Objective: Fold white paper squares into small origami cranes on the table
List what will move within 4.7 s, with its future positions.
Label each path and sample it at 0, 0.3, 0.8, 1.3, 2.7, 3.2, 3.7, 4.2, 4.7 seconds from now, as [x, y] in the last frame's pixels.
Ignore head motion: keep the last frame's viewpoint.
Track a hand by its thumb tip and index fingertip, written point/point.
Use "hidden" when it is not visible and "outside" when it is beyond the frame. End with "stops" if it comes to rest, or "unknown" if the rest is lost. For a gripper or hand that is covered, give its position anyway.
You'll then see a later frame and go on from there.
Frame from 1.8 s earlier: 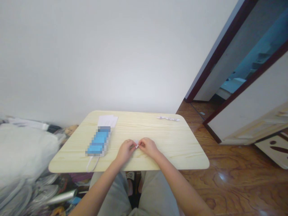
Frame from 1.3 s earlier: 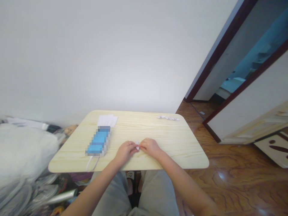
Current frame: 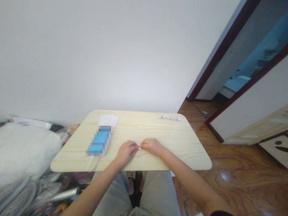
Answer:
left hand: [138, 149]/[140, 148] [139, 151]/[141, 148] [138, 141]/[139, 139] [138, 148]/[140, 146] [138, 145]/[139, 141] [137, 148]/[140, 144] [136, 150]/[141, 143] [138, 144]/[139, 143] [139, 143]/[140, 145]
right hand: [143, 148]/[139, 149] [142, 150]/[140, 149] [141, 142]/[140, 138] [142, 146]/[140, 145] [142, 144]/[144, 142] [140, 143]/[144, 141] [144, 147]/[141, 146] [140, 142]/[139, 142] [143, 140]/[141, 139]

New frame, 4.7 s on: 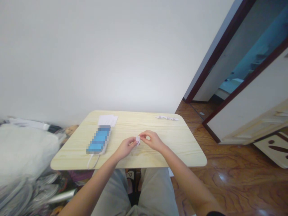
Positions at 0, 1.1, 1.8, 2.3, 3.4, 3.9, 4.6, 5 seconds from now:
white origami crane: [138, 140] [138, 141] [137, 140] [136, 142] [135, 139] [136, 139] [139, 134] [138, 133]
left hand: [138, 141]/[139, 143] [137, 141]/[139, 144] [138, 140]/[138, 142] [138, 139]/[138, 141] [135, 136]/[134, 139] [135, 137]/[135, 138] [134, 135]/[136, 137] [133, 134]/[134, 138]
right hand: [142, 138]/[139, 137] [141, 139]/[138, 140] [140, 139]/[139, 140] [139, 139]/[137, 139] [137, 138]/[136, 139] [137, 135]/[136, 142] [143, 132]/[143, 135] [145, 132]/[144, 134]

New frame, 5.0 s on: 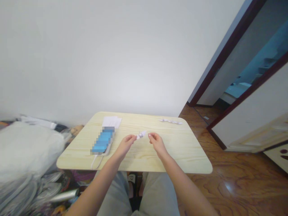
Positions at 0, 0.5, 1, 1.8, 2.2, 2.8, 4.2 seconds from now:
white origami crane: [141, 136] [143, 134] [155, 124] [157, 120] stops
white paper square: [114, 122] [114, 122] [114, 122] [114, 122] [114, 122] [122, 124] [143, 138]
left hand: [137, 137]/[138, 140] [140, 134]/[141, 138] [146, 130]/[146, 132] [138, 127]/[139, 128] unknown
right hand: [148, 135]/[148, 137] [146, 136]/[146, 135] [158, 123]/[158, 124] [158, 121]/[159, 121] [136, 126]/[134, 126] [127, 130]/[127, 130] [148, 139]/[147, 140]

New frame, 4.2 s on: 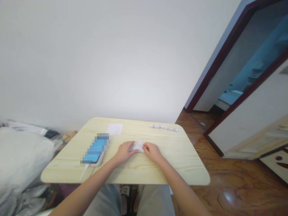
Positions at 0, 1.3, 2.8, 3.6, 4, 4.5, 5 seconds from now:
white paper square: [139, 146] [137, 144] [138, 136] [138, 136] [138, 136] stops
left hand: [137, 150]/[135, 142] [137, 149]/[134, 144] [132, 137]/[133, 139] [131, 137]/[132, 137] [131, 136]/[131, 138] [134, 140]/[135, 139] [133, 139]/[133, 140]
right hand: [144, 147]/[143, 148] [139, 147]/[142, 136] [142, 134]/[142, 137] [144, 134]/[143, 136] [144, 134]/[142, 136] [140, 137]/[139, 138] [138, 140]/[138, 138]

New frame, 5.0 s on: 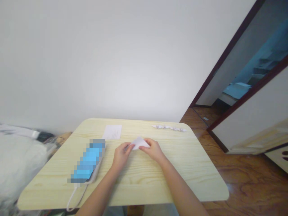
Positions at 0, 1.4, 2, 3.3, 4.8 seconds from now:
white paper square: [139, 144] [136, 140] [137, 140] [139, 138] [142, 154]
left hand: [134, 145]/[134, 145] [130, 142]/[131, 143] [131, 142]/[131, 144] [134, 144]/[133, 144] [139, 151]/[137, 154]
right hand: [140, 147]/[140, 143] [140, 142]/[140, 143] [142, 139]/[141, 144] [145, 139]/[144, 141] [144, 141]/[144, 143]

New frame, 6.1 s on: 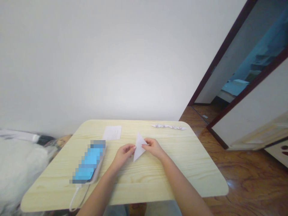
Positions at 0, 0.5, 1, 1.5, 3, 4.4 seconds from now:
white paper square: [140, 146] [137, 153] [137, 151] [138, 148] [135, 147] [135, 148]
left hand: [136, 147]/[137, 148] [136, 148]/[136, 150] [136, 149]/[137, 144] [137, 149]/[136, 144] [133, 145]/[135, 144] [133, 145]/[133, 143]
right hand: [142, 146]/[140, 144] [140, 148]/[138, 149] [143, 148]/[137, 149] [141, 145]/[140, 146] [139, 151]/[138, 149] [140, 150]/[140, 151]

